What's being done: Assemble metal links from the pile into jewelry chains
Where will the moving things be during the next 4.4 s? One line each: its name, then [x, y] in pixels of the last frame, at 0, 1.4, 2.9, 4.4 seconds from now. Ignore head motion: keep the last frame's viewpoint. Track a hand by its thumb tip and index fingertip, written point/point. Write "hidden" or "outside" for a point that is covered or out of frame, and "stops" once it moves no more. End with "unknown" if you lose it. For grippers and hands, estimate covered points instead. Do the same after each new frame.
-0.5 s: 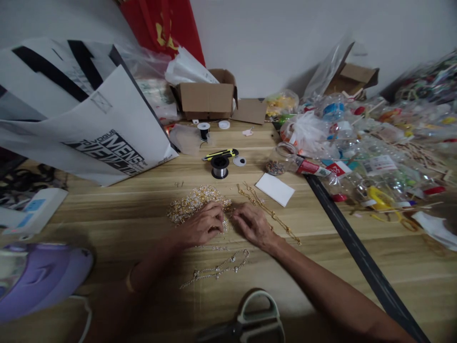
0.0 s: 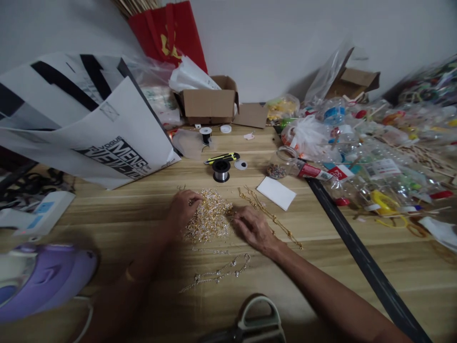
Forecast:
left hand: [201, 199]/[204, 201] [208, 202]/[207, 205] [206, 200]/[205, 202] [219, 226]/[219, 230]

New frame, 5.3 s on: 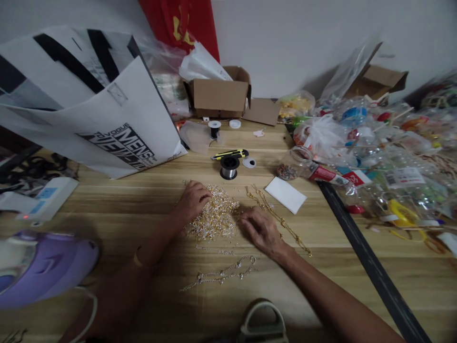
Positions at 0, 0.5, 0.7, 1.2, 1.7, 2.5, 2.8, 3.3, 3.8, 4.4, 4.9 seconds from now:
left hand: [211, 197]/[213, 199] [209, 195]/[210, 198] [209, 195]/[212, 197] [207, 196]/[212, 199] [213, 199]/[214, 201] [212, 201]/[211, 204] [213, 202]/[212, 205] [215, 202]/[212, 206] [214, 202]/[213, 204] [228, 236]/[228, 241] [229, 235]/[230, 239]

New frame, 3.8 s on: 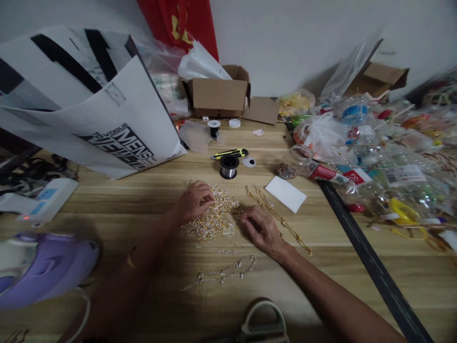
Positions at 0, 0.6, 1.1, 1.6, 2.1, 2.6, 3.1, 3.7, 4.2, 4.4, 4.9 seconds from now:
left hand: [214, 202]/[213, 204] [228, 235]/[228, 240] [229, 234]/[230, 238] [208, 195]/[209, 197] [216, 202]/[214, 204] [210, 200]/[213, 203] [212, 202]/[211, 204] [212, 201]/[211, 205] [210, 199]/[212, 202] [210, 198]/[212, 201] [214, 200]/[212, 200]

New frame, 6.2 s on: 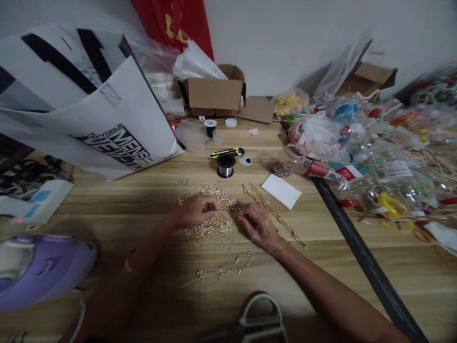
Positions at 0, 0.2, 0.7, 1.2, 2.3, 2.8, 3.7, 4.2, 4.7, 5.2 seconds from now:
small metal link: [217, 212] [226, 230] [230, 243] [230, 241] [228, 237] [227, 231] [229, 213] [237, 219] [238, 216] [238, 215]
left hand: [217, 212]/[216, 215] [222, 233]/[223, 236] [225, 243]/[227, 247] [224, 241]/[226, 245] [222, 237]/[224, 243] [224, 231]/[223, 237] [227, 215]/[227, 215] [237, 221]/[233, 218] [238, 221]/[235, 213] [237, 220]/[236, 212]

